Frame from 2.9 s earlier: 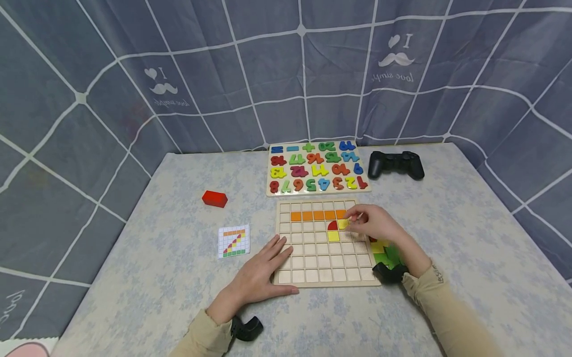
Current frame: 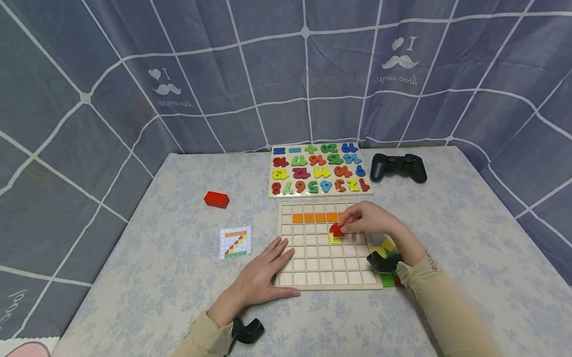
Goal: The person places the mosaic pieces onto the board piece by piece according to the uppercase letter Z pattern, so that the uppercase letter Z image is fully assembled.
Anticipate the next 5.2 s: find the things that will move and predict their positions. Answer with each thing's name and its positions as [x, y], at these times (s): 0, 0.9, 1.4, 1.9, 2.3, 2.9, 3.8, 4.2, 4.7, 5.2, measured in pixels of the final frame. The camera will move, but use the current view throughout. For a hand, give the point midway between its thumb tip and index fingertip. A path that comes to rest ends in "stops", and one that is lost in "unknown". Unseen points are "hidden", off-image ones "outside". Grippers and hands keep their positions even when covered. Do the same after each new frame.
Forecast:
red quarter-circle mosaic piece: [338, 232] [324, 240] stops
yellow square mosaic piece: [389, 245] [389, 245] [389, 245] [388, 243] [387, 244] [388, 241] [323, 250] stops
right hand: [338, 230] [357, 226] [381, 237] [383, 242] [383, 243] [382, 243] [324, 251] [349, 242] [379, 236] [394, 242]

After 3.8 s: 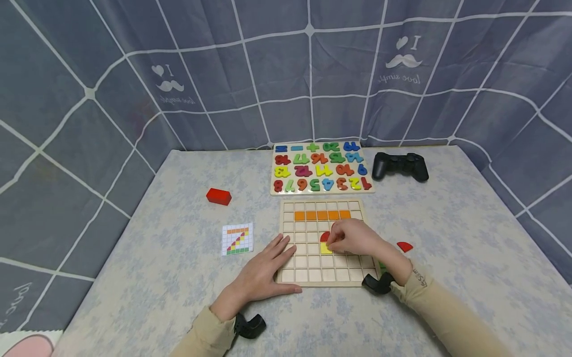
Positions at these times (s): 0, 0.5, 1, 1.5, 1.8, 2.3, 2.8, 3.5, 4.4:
red quarter-circle mosaic piece: [405, 246] [405, 246] [405, 246] [405, 246] [403, 245] [404, 246] [404, 244] [401, 243] [363, 233]
right hand: [326, 248] [351, 240] [380, 235] [395, 240] [399, 241] [402, 245] [400, 246] [396, 245] [359, 237]

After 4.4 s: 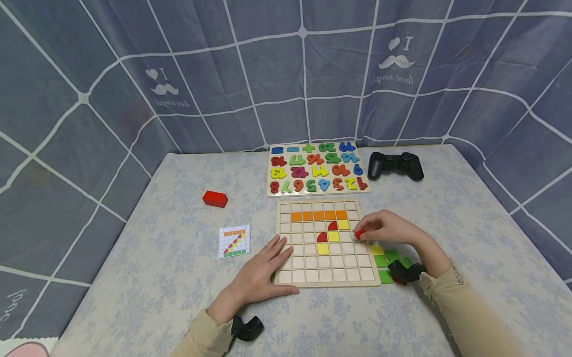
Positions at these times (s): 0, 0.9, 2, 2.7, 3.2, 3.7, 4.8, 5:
red quarter-circle mosaic piece: [359, 233] [311, 251] stops
yellow square mosaic piece: [377, 250] [377, 250] [377, 250] [377, 250] [377, 250] [379, 249] [319, 259] [311, 261]
right hand: [355, 237] [305, 249] [369, 243] [376, 250] [375, 253] [373, 251] [318, 258] [309, 260]

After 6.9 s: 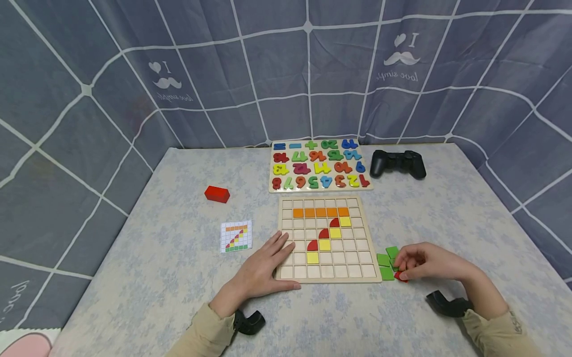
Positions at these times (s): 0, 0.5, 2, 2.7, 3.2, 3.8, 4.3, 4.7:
red quarter-circle mosaic piece: [400, 276] [402, 276] [397, 267] [398, 267] [395, 260] [392, 254] [348, 259] [310, 256]
green square mosaic piece: [392, 252] [392, 252] [393, 245] [393, 244] [394, 243] [395, 237] stops
green square mosaic piece: [394, 263] [394, 263] [393, 255] [392, 254] [392, 251] stops
right hand: [398, 272] [400, 276] [393, 269] [393, 270] [391, 263] [382, 256] [345, 263] [305, 256]

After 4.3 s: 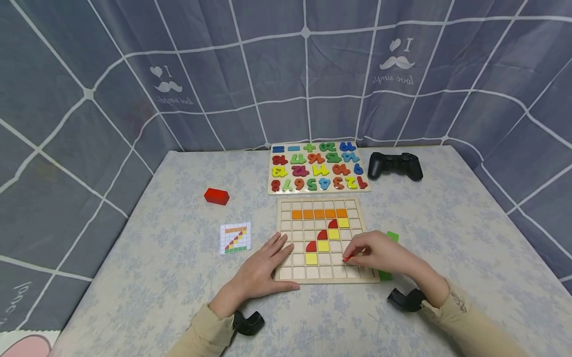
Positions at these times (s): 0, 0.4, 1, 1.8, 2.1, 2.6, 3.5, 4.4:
red quarter-circle mosaic piece: [347, 259] [308, 256] [299, 261] stops
right hand: [343, 263] [304, 257] [296, 262] [347, 236] [373, 223] [385, 225] [387, 236] [386, 234]

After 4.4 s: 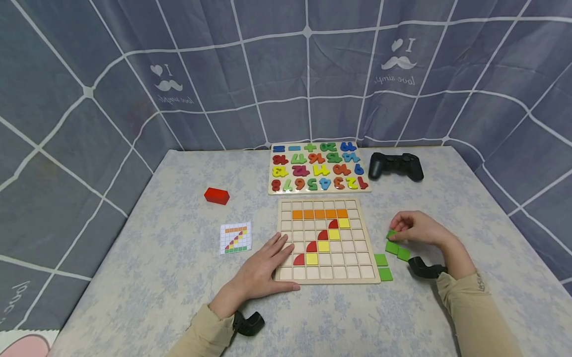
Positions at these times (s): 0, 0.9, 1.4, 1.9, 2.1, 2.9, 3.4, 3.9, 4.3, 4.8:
green square mosaic piece: [392, 234] [302, 270] stops
right hand: [387, 234] [298, 267] [299, 270] [326, 265] [340, 263] [380, 245] [388, 244] [386, 248] [384, 247] [380, 247]

